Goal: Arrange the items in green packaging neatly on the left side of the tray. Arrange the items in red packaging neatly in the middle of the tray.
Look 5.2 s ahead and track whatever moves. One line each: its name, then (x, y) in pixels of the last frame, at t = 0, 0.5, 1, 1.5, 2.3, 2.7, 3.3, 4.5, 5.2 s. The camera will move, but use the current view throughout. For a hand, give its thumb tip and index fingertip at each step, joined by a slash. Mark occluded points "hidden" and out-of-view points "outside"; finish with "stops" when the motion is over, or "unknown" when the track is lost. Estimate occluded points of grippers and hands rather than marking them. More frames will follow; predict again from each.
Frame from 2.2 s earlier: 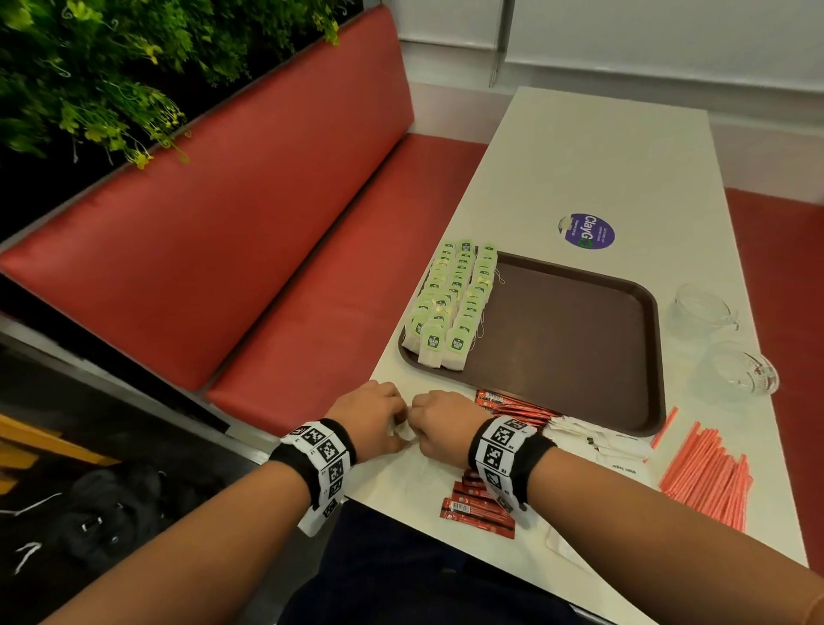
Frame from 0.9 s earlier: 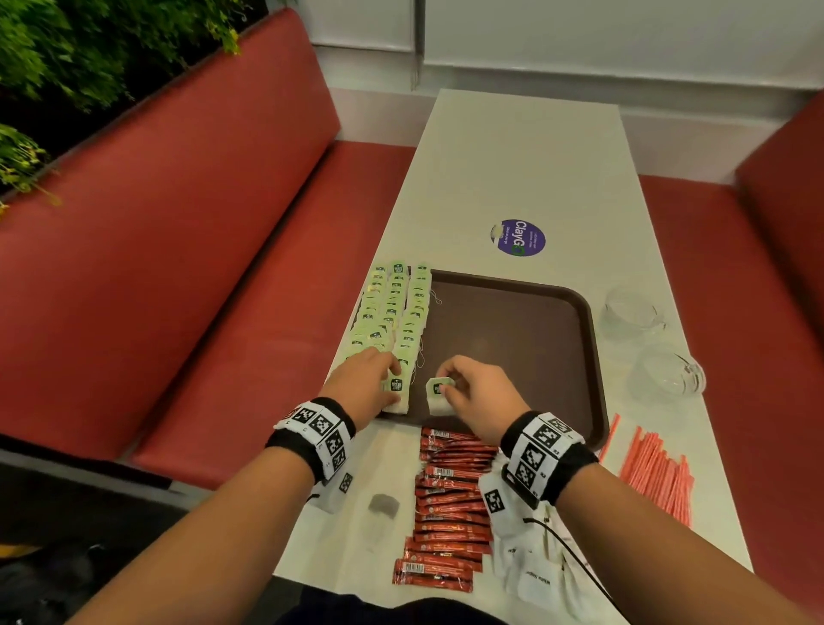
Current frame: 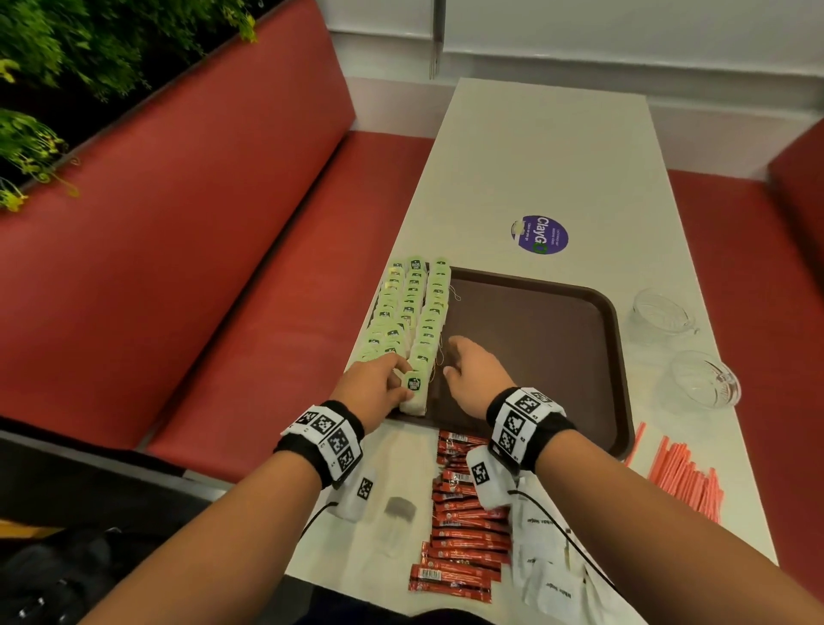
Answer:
green-tagged tea bag: (397, 522) (397, 522) (397, 522) (407, 470) (370, 365) (365, 375) (371, 379) stops
left hand: (410, 392)/(410, 376) (421, 408)/(417, 389) (415, 490)/(415, 462) (409, 458)/(404, 442) (360, 368)/(365, 366) (360, 383)/(354, 361) (370, 396)/(368, 353) (473, 455)/(466, 448) (470, 384)/(469, 377)
right hand: (446, 368)/(450, 340) (428, 367)/(427, 340) (437, 381)/(431, 367) (431, 458)/(415, 433) (398, 390)/(391, 371) (389, 419)/(375, 398) (429, 392)/(410, 369) (487, 462)/(484, 442) (494, 391)/(492, 396)

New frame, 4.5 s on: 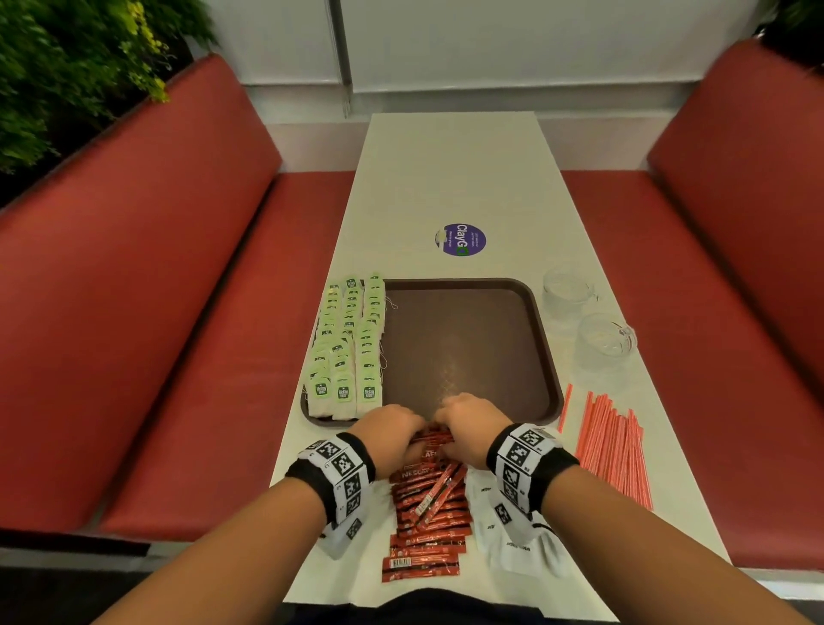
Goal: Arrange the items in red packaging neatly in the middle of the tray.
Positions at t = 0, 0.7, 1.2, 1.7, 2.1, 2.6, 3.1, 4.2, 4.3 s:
red Nescafe sachet: hidden (407, 368) (426, 345) (428, 297) (418, 287) stops
red Nescafe sachet: hidden hidden hidden (438, 340) (447, 336) (451, 329) (451, 321) (420, 303) (420, 302)
red Nescafe sachet: hidden (438, 360) (443, 335) (456, 323) (466, 322) (471, 317) (472, 313) (467, 301) (468, 302)
left hand: (425, 442)/(419, 438) (408, 376)/(406, 370) (416, 346)/(417, 346) (410, 301)/(416, 302) (412, 287)/(406, 279) (408, 290)/(407, 286) (404, 295)/(399, 292) stops
right hand: (437, 446)/(434, 430) (431, 378)/(430, 383) (426, 351)/(432, 353) (447, 332)/(452, 343) (458, 332)/(457, 337) (463, 326)/(463, 333) (463, 325)/(462, 326) (467, 307)/(459, 315) (465, 306)/(458, 315)

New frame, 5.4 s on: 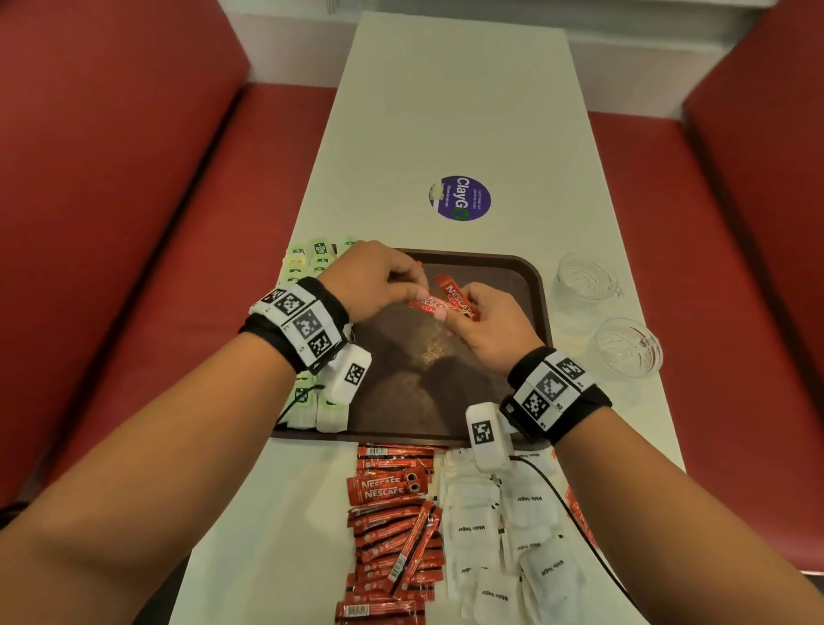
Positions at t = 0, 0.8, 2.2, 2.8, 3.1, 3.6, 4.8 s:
red Nescafe sachet: (434, 305) (400, 280) stops
red Nescafe sachet: (456, 295) (461, 284) (395, 284) stops
left hand: (423, 292)/(423, 292) (384, 269)/(384, 270) (381, 275)/(379, 273) (389, 275)/(383, 273) (383, 311)/(376, 315) (371, 492)/(367, 458) (356, 494)/(352, 490)
right hand: (437, 307)/(448, 311) (468, 294)/(469, 298) (440, 347)/(443, 337) (401, 480)/(400, 451) (396, 499)/(402, 460) (396, 489)/(395, 463) (409, 433)/(413, 450)

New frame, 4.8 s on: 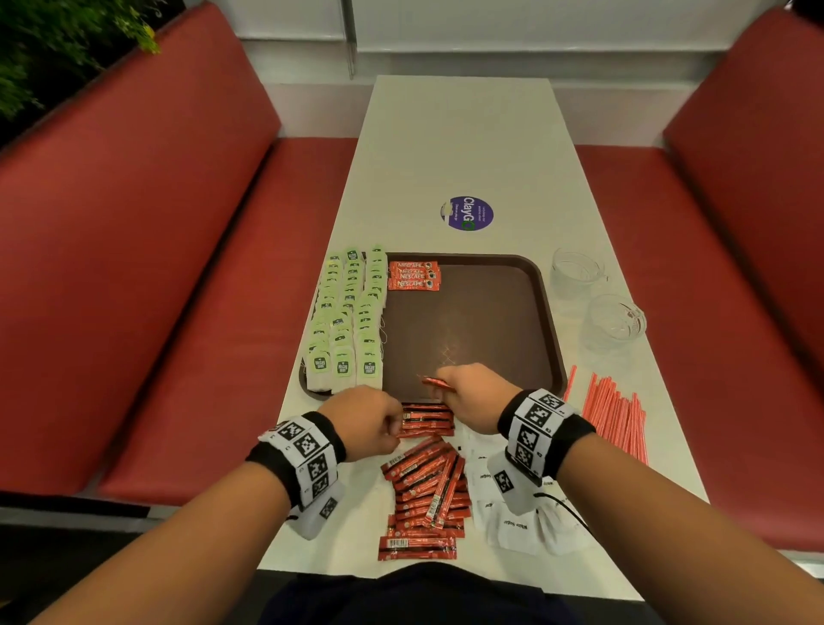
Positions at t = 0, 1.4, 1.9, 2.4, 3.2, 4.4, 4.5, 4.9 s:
red Nescafe sachet: (436, 383) (460, 309) (457, 306) (441, 302) (416, 303) (417, 297) stops
red Nescafe sachet: hidden (474, 306) (474, 299) (468, 297) (474, 294) (415, 296) stops
left hand: (394, 439)/(390, 435) (404, 284)/(401, 281) (411, 269)/(407, 266) (435, 290)/(436, 290) (404, 288)/(397, 288) (401, 282)/(403, 280) (397, 294)/(400, 291) (401, 295)/(398, 293)
right hand: (436, 387)/(440, 400) (466, 311)/(467, 317) (466, 309)/(469, 310) (453, 298)/(460, 314) (478, 302)/(478, 305) (455, 327)/(461, 297) (449, 344)/(449, 325) (429, 407)/(424, 403)

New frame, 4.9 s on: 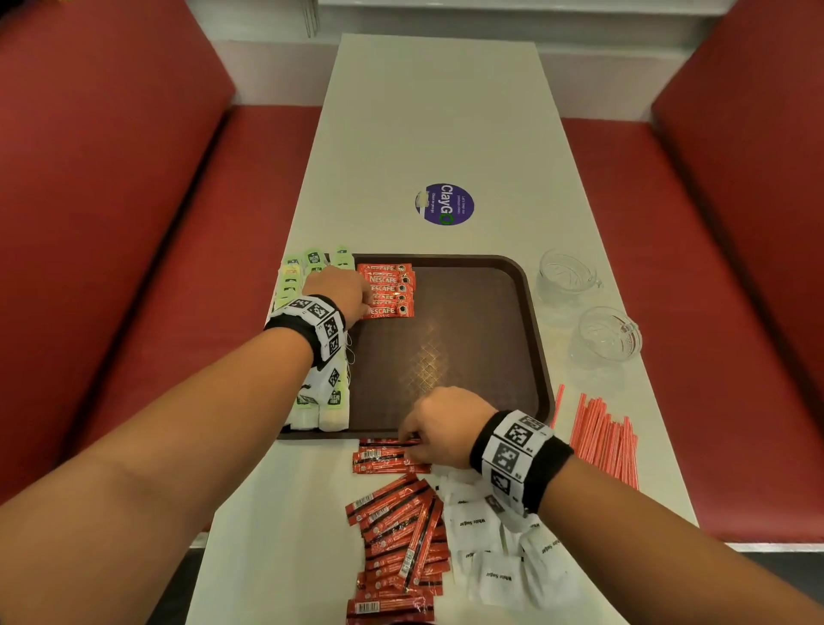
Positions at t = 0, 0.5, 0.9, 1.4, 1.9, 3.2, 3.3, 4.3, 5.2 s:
red Nescafe sachet: hidden hidden hidden (396, 447) (397, 447) (390, 319) (391, 318) hidden (385, 324)
red Nescafe sachet: hidden hidden hidden (413, 443) (433, 421) (440, 352) (440, 351) (429, 347) (389, 326)
left hand: (370, 305)/(367, 302) (373, 319)/(370, 320) (363, 435)/(365, 431) (385, 456)/(380, 439) (379, 446)/(376, 444) (372, 312)/(370, 311) (372, 311)/(370, 309) (415, 342)/(419, 340) (371, 316)/(368, 315)
right hand: (402, 448)/(397, 438) (407, 460)/(418, 454) (407, 465)/(411, 459) (426, 449)/(429, 453) (421, 457)/(424, 445) (444, 357)/(441, 367) (445, 357)/(441, 365) (434, 353)/(431, 351) (407, 463)/(414, 460)

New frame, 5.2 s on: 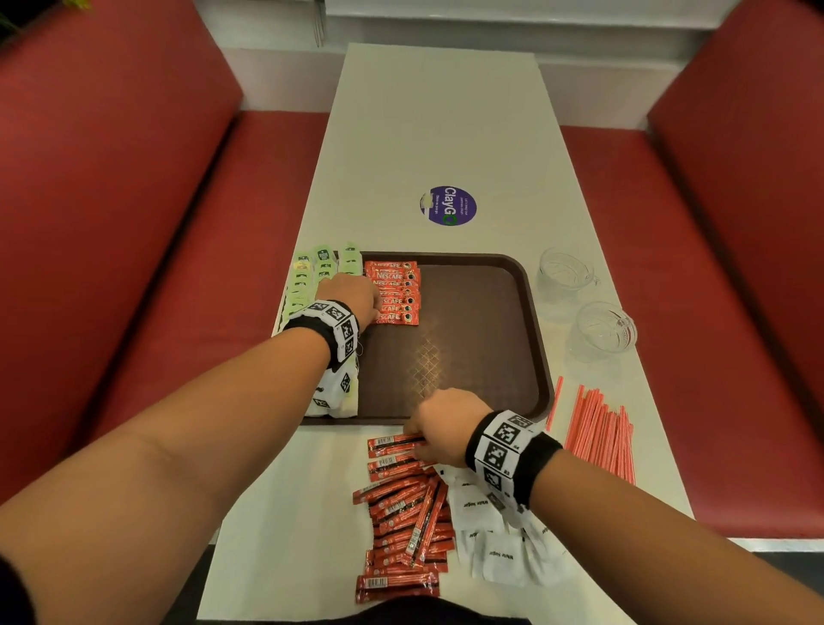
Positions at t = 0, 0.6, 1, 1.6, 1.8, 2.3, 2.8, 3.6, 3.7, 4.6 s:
red Nescafe sachet: hidden hidden (407, 452) (411, 419) (411, 410) (408, 358) (393, 328) hidden hidden (401, 332)
red Nescafe sachet: hidden (392, 445) (422, 412) (441, 397) (445, 395) (449, 360) (445, 358) (434, 349) (422, 331) (398, 339)
left hand: (378, 310)/(375, 309) (389, 357)/(382, 360) (385, 448)/(387, 440) (383, 424)/(382, 424) (387, 418)/(383, 417) (394, 349)/(392, 353) (376, 317)/(371, 317) (419, 345)/(421, 345) (399, 322)/(401, 321) (389, 330)/(383, 328)
right hand: (413, 447)/(420, 445) (412, 441)/(422, 441) (426, 434)/(430, 425) (429, 407)/(427, 407) (426, 408)/(429, 414) (442, 368)/(442, 359) (450, 364)/(453, 367) (432, 357)/(438, 347) (433, 366)/(439, 331) (431, 514)/(413, 480)

